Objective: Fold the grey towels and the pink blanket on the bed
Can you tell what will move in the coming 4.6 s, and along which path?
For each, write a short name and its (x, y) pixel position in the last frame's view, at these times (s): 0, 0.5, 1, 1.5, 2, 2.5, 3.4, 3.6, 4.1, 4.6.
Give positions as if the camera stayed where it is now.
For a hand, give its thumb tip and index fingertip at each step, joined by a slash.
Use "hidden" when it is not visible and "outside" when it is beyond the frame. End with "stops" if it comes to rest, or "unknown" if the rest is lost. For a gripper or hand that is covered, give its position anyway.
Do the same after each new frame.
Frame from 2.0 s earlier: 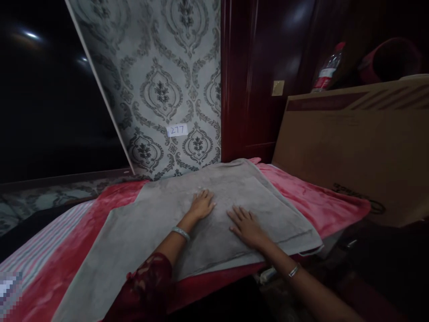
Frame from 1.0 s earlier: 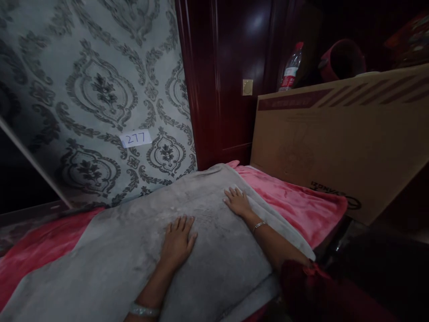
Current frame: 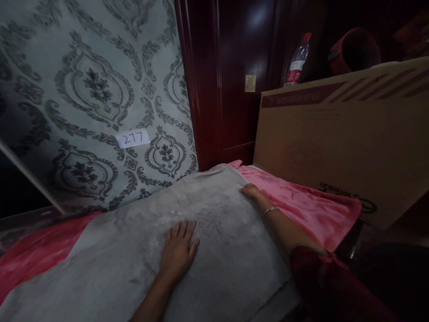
grey towel with white label: (164, 258) (164, 257) (166, 259) (159, 277) (157, 282) (168, 274) (198, 242) (201, 240) (203, 241) (184, 266)
left hand: (195, 240)/(194, 223) (195, 240)/(194, 223) (195, 238)/(194, 222) (193, 239)/(193, 228) (168, 282)/(172, 263) (204, 223)/(206, 218) (217, 189)/(214, 192) (217, 190)/(213, 193) (218, 192)/(215, 189) (283, 296)/(282, 258)
right hand: (238, 190)/(241, 190) (241, 190)/(242, 193) (262, 213)/(266, 215) (281, 225)/(287, 233) (285, 229)/(289, 230) (291, 226)/(287, 232) (293, 224)/(297, 238) (294, 224)/(299, 237) (295, 228)/(301, 235) (294, 232)/(292, 222)

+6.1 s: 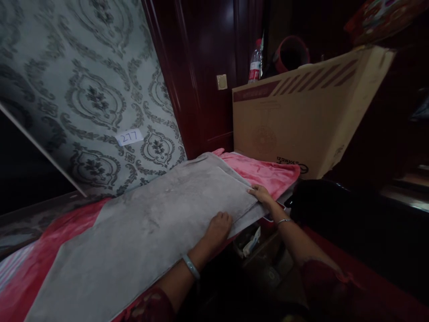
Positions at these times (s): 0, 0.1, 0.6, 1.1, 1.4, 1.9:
left hand: (226, 225)/(230, 225) (227, 227)/(230, 227) (193, 219)/(191, 203) (203, 235)/(210, 220) (205, 239)/(211, 219) (175, 256)/(178, 236)
right hand: (246, 191)/(248, 192) (245, 192)/(247, 192) (219, 181)/(219, 173) (214, 185)/(214, 179) (210, 199)/(210, 189) (212, 203)/(212, 193)

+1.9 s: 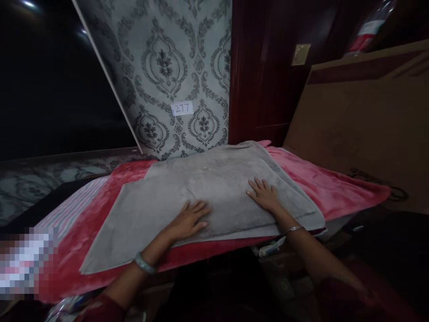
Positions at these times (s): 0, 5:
grey towel with white label: (200, 200) (213, 199)
left hand: (206, 226)/(210, 210) (114, 219)/(113, 219)

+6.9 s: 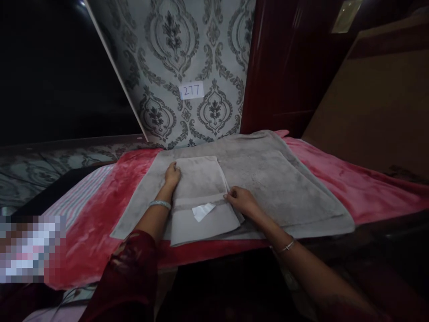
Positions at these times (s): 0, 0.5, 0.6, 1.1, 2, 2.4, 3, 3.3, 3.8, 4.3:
right hand: (226, 197)/(229, 199) (231, 194)/(230, 195) (229, 194)/(229, 188) (226, 203)/(226, 184) (230, 205)/(223, 199) (234, 211)/(227, 200) (206, 223)/(200, 201) (207, 227)/(199, 206) (212, 221)/(205, 204) (201, 176)/(199, 167)

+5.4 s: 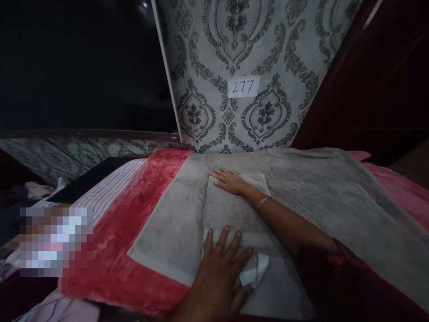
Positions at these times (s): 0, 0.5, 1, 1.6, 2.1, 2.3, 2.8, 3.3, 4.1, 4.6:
left hand: (248, 294)/(255, 251) (285, 316)/(292, 268) outside/(302, 284) (263, 308)/(269, 265) (259, 307)/(259, 261) (259, 306)/(258, 260) (246, 284)/(256, 256) (292, 318)/(303, 281) outside/(318, 310) (267, 225)/(272, 212)
right hand: (213, 183)/(209, 174) (231, 207)/(222, 191) (241, 182)/(237, 173) (222, 208)/(213, 195) (214, 185)/(209, 175) (215, 183)/(210, 173) (237, 185)/(232, 173) (249, 192)/(244, 181) (267, 224)/(256, 204) (259, 284)/(244, 248)

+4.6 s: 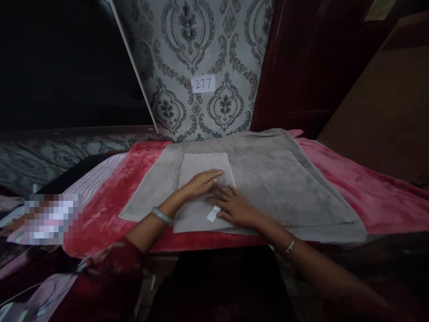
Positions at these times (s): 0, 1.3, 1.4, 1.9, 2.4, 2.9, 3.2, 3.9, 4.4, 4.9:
left hand: (218, 180)/(224, 174) (225, 159)/(229, 155) (225, 159)/(228, 154) (213, 183)/(220, 176) (213, 172)/(218, 164) (211, 159)/(215, 157) (207, 158)/(211, 157) (200, 174)/(205, 166) (199, 163)/(202, 157) (223, 181)/(228, 172)
right hand: (214, 217)/(206, 201) (215, 223)/(205, 205) (215, 222)/(205, 206) (195, 222)/(185, 210) (191, 227)/(178, 213) (190, 223)/(178, 212) (192, 226)/(181, 214) (181, 233)/(168, 220) (180, 230)/(168, 218) (202, 226)/(192, 211)

